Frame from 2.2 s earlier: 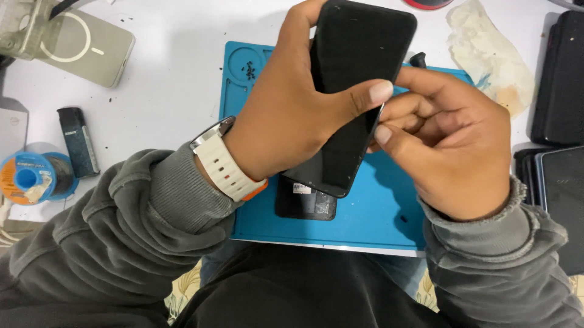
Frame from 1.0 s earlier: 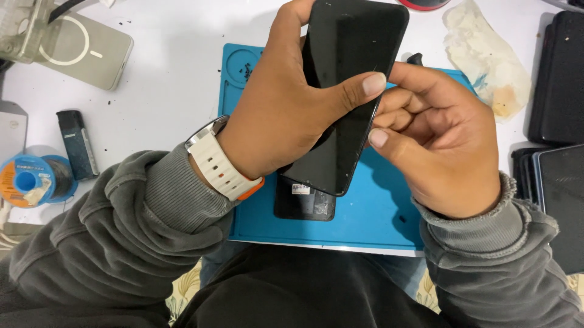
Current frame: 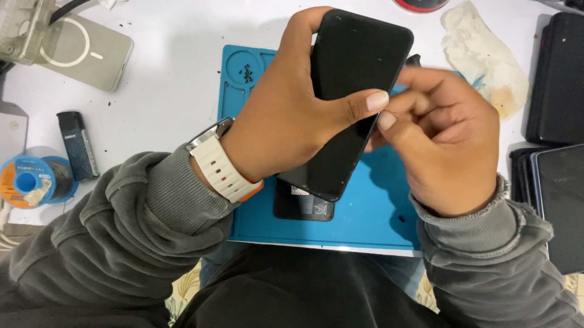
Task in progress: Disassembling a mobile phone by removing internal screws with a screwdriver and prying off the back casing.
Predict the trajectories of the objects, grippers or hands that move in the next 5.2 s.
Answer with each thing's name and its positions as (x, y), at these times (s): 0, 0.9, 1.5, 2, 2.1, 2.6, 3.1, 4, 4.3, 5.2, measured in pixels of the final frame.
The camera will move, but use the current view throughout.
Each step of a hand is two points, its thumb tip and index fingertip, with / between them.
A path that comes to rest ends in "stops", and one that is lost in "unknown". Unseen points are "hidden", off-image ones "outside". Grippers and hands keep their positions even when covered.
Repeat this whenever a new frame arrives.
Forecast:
Oppo phone body with screen and battery: (345, 102) (337, 126) (330, 133) (329, 143) (328, 155) (404, 84) (325, 75) (321, 69) (324, 71) (349, 84)
left hand: (383, 101)/(348, 26) (372, 143)/(366, 61) (363, 159)/(372, 83) (357, 180)/(376, 98) (357, 189)/(381, 95) (328, 11)/(319, 49) (351, 44)/(314, 16) (358, 56)/outside (378, 75)/outside (380, 105)/outside
right hand: (385, 111)/(392, 79) (422, 91)/(411, 79) (413, 108)/(405, 101) (409, 132)/(391, 111) (414, 147)/(380, 81) (507, 83)/(506, 25) (352, 158)/(376, 123) (369, 155)/(395, 128) (365, 150)/(384, 133) (371, 137)/(395, 140)

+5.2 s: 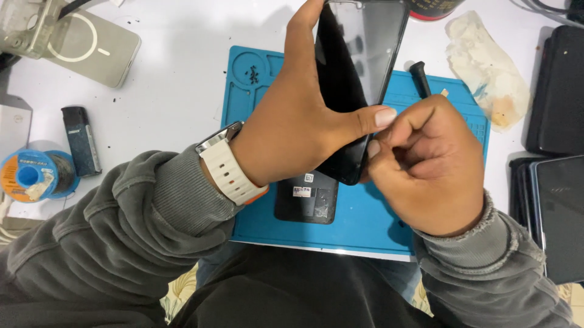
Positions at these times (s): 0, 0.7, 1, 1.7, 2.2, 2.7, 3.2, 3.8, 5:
Oppo phone body with screen and battery: (356, 89) (370, 98) (369, 102) (375, 119) (370, 118) (353, 108) (351, 100) (353, 87) (318, 94)
black phone midframe with silver plate: hidden hidden hidden hidden hidden hidden (378, 102) (385, 92) (395, 102)
left hand: (387, 111)/outside (398, 137)/outside (397, 136)/(357, 1) (381, 164)/(387, 27) (371, 164)/(396, 38) (376, 107)/(383, 45) (376, 109)/(360, 30) (372, 106)/outside (299, 13)/(379, 29)
right hand: (375, 142)/(400, 146) (389, 144)/(416, 132) (391, 146)/(424, 129) (429, 105)/(449, 77) (455, 97)/(446, 88) (401, 133)/(428, 77) (355, 168)/(382, 102) (373, 166)/(388, 95) (410, 158)/(443, 61)

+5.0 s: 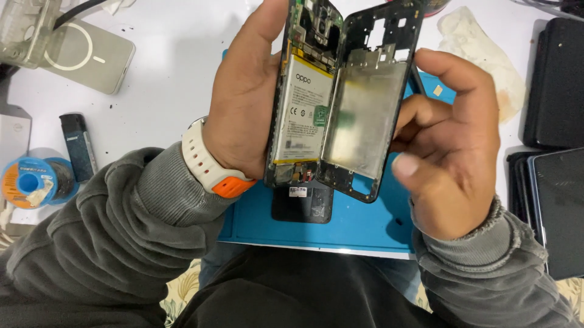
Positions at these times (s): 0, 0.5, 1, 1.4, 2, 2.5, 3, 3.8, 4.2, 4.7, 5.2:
Oppo phone body with screen and battery: (304, 96) (288, 84) (246, 47) (304, 82) (334, 111) (339, 110) (335, 110) (337, 114) (334, 112) (337, 114) (330, 104)
black phone midframe with silver plate: (371, 102) (388, 95) (316, 156) (308, 188) (303, 201) stops
left hand: (280, 18)/(360, 30) (231, 2)/(320, 26) outside (253, 9)/(354, 0) (296, 28)/(391, 59) (300, 31)/(395, 64) (295, 38)/(385, 63) (299, 37)/(394, 70) (300, 38)/(389, 63) (295, 38)/(389, 65) (283, 32)/(368, 35)
right hand: (397, 156)/(427, 60) (420, 104)/(449, 45) (342, 169)/(343, 131) (340, 155)/(346, 131) (407, 99)/(397, 86) (403, 104)/(390, 96) (387, 111)/(376, 99) (390, 110)/(378, 102) (380, 116)/(370, 100) (413, 106)/(432, 87) (438, 85)/(458, 57)

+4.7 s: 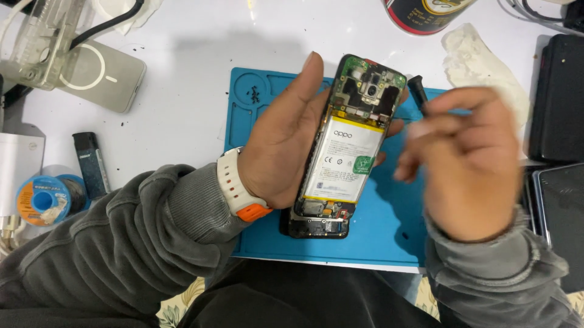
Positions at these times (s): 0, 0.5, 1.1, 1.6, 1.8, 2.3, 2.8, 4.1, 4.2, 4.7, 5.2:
Oppo phone body with screen and battery: (349, 138) (342, 127) (339, 136) (322, 131) (317, 132) (322, 130) (322, 128) (308, 99) (308, 100) (299, 92) (294, 87)
flat metal pry tool with red lettering: hidden hidden hidden hidden hidden hidden (404, 177) (375, 166) stops
curved tweezers with black grip: hidden hidden hidden hidden hidden hidden (419, 173) (437, 138) (416, 151) (369, 148) hidden
left hand: (311, 69)/(400, 89) (298, 61)/(379, 59) (303, 61)/(379, 68) (291, 41)/(359, 86) (289, 38)/(356, 68) (292, 41)/(357, 88) (285, 68)/(356, 67) (245, 58)/(325, 23) (240, 51)/(326, 20) (224, 44)/(316, 10) (218, 34)/(318, 9)
right hand: (423, 127)/(442, 109) (447, 105)/(467, 79) (421, 110)/(430, 80) outside unknown

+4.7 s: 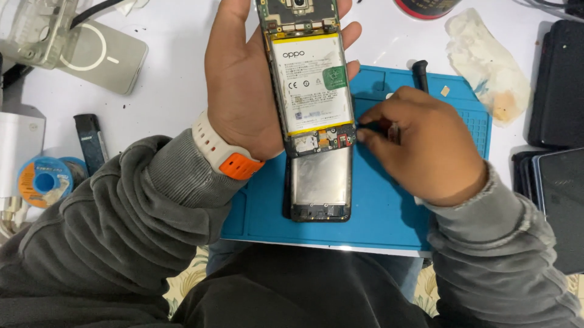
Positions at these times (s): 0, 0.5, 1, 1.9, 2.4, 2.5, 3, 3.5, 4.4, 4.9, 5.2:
Oppo phone body with screen and battery: (308, 66) (303, 60) (336, 89) (305, 49) (290, 41) (298, 49) (305, 56) (334, 81) (337, 89) (337, 93) (339, 100)
black phone midframe with silver plate: (321, 173) (321, 173) (321, 173) (312, 165) (321, 159) (327, 158) (352, 157) (356, 167) stops
curved tweezers with black grip: (374, 128) hidden hidden hidden hidden hidden hidden (457, 81) (422, 90) (421, 88) (425, 92)
left hand: (237, 9)/outside outside (280, 16)/(371, 21) outside outside outside outside (288, 6)/(376, 20) (303, 15)/(391, 43) (304, 19)/(393, 42) (304, 20)/(395, 55)
right hand: (366, 133)/(364, 121) (364, 135)/(360, 137) (387, 112)/(390, 85) (338, 130)/(337, 106) (314, 183)/(280, 169) (316, 180)/(289, 170) (356, 177)/(320, 164) (443, 83)/(427, 58) (418, 93)/(408, 71) (410, 100)/(404, 79) (419, 96)/(400, 80)

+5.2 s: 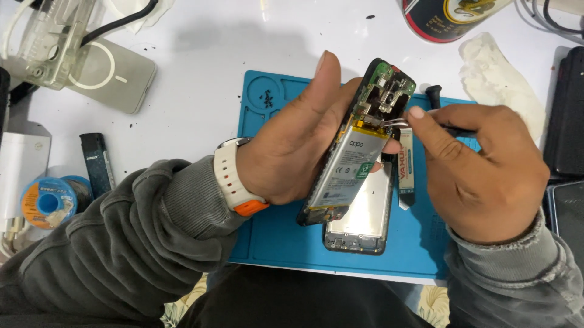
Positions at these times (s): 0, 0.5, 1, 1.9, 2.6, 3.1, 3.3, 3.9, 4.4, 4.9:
Oppo phone body with screen and battery: (357, 144) (363, 142) (363, 147) (365, 149) (363, 156) stops
curved tweezers with black grip: (443, 129) (447, 126) (443, 130) (444, 133) (443, 133) (443, 135) (445, 133) (440, 136) stops
left hand: (326, 70)/(415, 96) (324, 67)/(420, 92) (331, 69)/(425, 105) (338, 74)/(425, 115) (339, 74)/(425, 131) (342, 76)/(427, 130) (341, 77)/(427, 130) (341, 78)/(421, 133) (343, 76)/(421, 138) (339, 76)/(423, 123)
right hand: (436, 132)/(417, 117) (435, 132)/(432, 110) (428, 127)/(416, 119) (429, 129)/(420, 120) (426, 131)/(415, 118) (434, 132)/(415, 119) (435, 133)/(416, 120) (423, 131)/(416, 125) (418, 137)/(409, 126) (414, 140)/(413, 124)

